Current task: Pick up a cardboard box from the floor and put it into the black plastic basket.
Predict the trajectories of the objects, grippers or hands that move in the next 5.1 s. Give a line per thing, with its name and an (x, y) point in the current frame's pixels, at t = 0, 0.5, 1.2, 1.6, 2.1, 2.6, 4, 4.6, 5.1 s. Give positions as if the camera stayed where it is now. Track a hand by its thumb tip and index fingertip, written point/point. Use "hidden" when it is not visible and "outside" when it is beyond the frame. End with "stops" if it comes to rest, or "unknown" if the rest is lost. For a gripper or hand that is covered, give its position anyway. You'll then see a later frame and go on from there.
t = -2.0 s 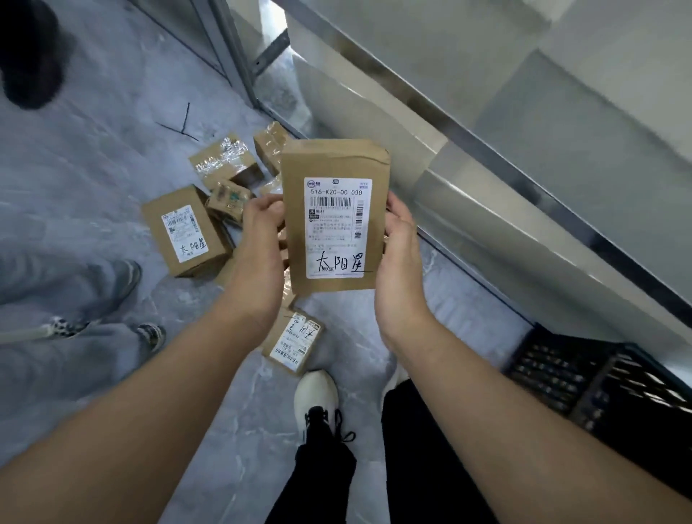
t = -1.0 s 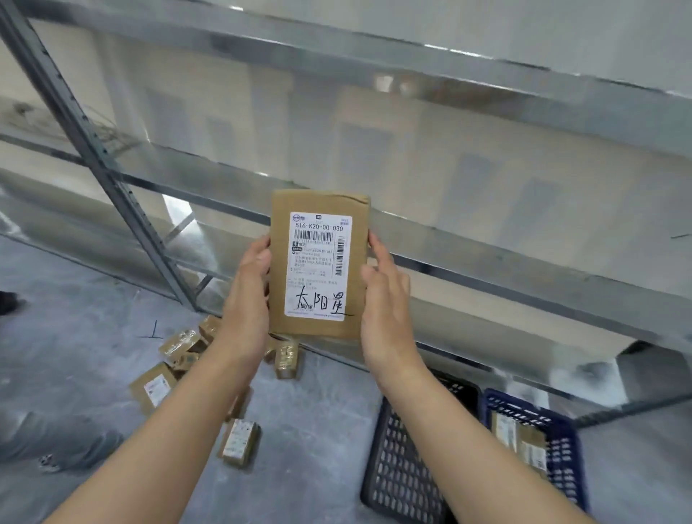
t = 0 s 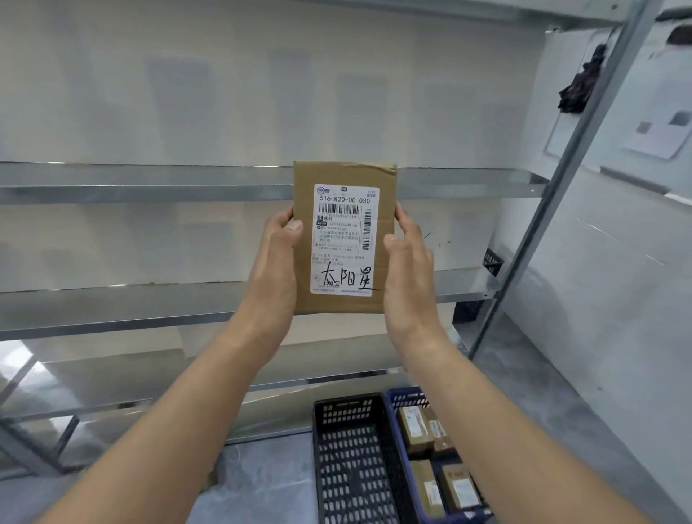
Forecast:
small flat cardboard box with white label: (344, 238) (430, 270) (406, 319) (391, 365) (371, 414) (366, 428) (371, 437) stops
left hand: (289, 223)/(309, 212) (393, 254)/(392, 254) (384, 304)/(404, 311) (371, 356)/(383, 360) (356, 407)/(366, 411) (351, 424)/(360, 426) (372, 365)/(368, 356) (428, 277)/(407, 249) (414, 199)/(401, 150)
right hand: (388, 232)/(388, 196) (454, 264)/(444, 240) (422, 312)/(418, 310) (403, 360)/(401, 354) (380, 411)/(384, 403) (369, 421)/(373, 425) (385, 368)/(379, 357) (449, 271)/(426, 248) (475, 185)/(438, 142)

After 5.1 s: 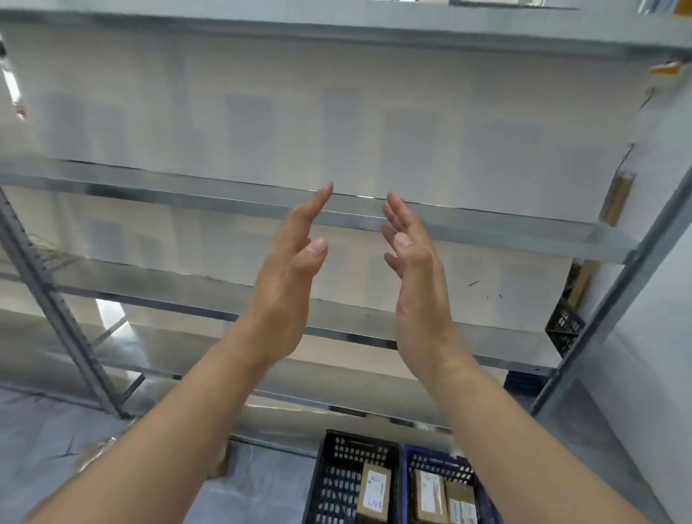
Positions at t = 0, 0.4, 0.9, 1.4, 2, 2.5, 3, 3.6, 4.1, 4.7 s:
larger creased cardboard box with white label: (64, 517) (64, 517) (64, 517) (64, 517) (64, 517) (64, 517) (64, 517) (45, 512) (13, 454) outside
left hand: (327, 241)/(335, 190) (275, 269)/(272, 219) (43, 395)/(34, 338) outside outside outside (1, 498)/(4, 494) (13, 517)/(34, 508) outside outside
right hand: (391, 236)/(387, 186) (328, 266)/(305, 217) (124, 350)/(98, 308) outside outside outside (51, 481)/(51, 481) (61, 487)/(55, 490) (22, 430)/(24, 435) outside

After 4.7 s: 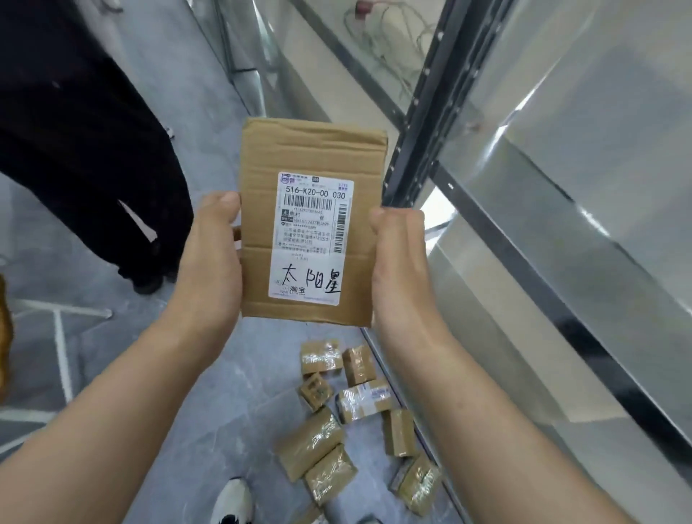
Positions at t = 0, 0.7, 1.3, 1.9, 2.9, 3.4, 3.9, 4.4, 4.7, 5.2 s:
larger creased cardboard box with white label: (310, 221) hidden hidden hidden hidden hidden hidden hidden hidden outside

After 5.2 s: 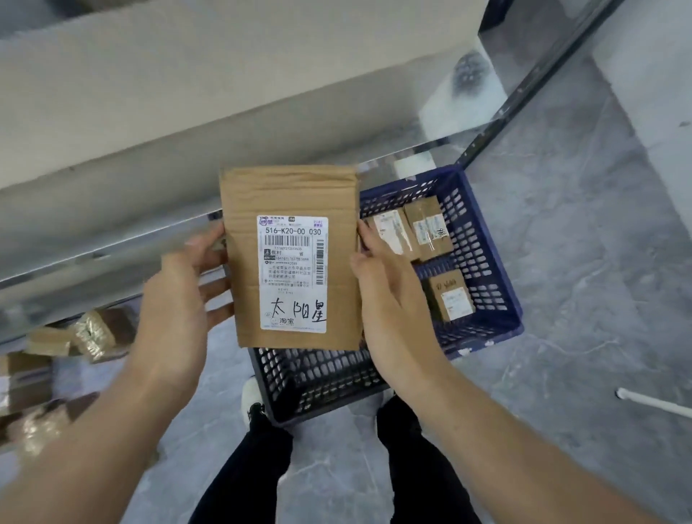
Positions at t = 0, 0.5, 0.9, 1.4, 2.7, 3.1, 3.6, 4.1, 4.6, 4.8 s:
larger creased cardboard box with white label: (293, 257) (276, 275) (270, 276) (273, 274) (280, 293) stops
left hand: (198, 229)/(242, 222) (238, 271)/(258, 277) (251, 276)/(267, 288) (253, 271)/(271, 275) (245, 258)/(265, 257) (68, 234)/(112, 165) unknown
right hand: (347, 249)/(335, 222) (304, 268)/(303, 264) (287, 272)/(294, 263) (293, 270)/(294, 267) (263, 246)/(264, 237) (156, 208)/(158, 165) unknown

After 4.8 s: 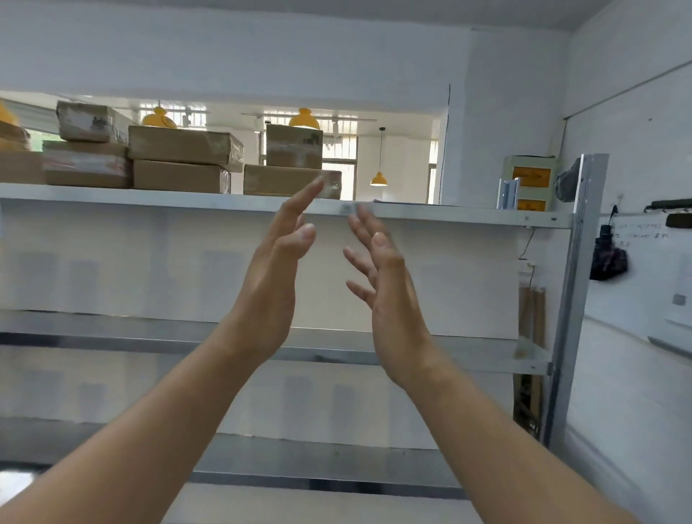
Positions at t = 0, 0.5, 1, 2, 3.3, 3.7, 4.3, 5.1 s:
left hand: (310, 226)/(326, 179) (234, 309)/(236, 244) outside outside outside outside outside outside
right hand: (367, 230)/(356, 194) (291, 287)/(262, 247) outside outside outside outside outside outside

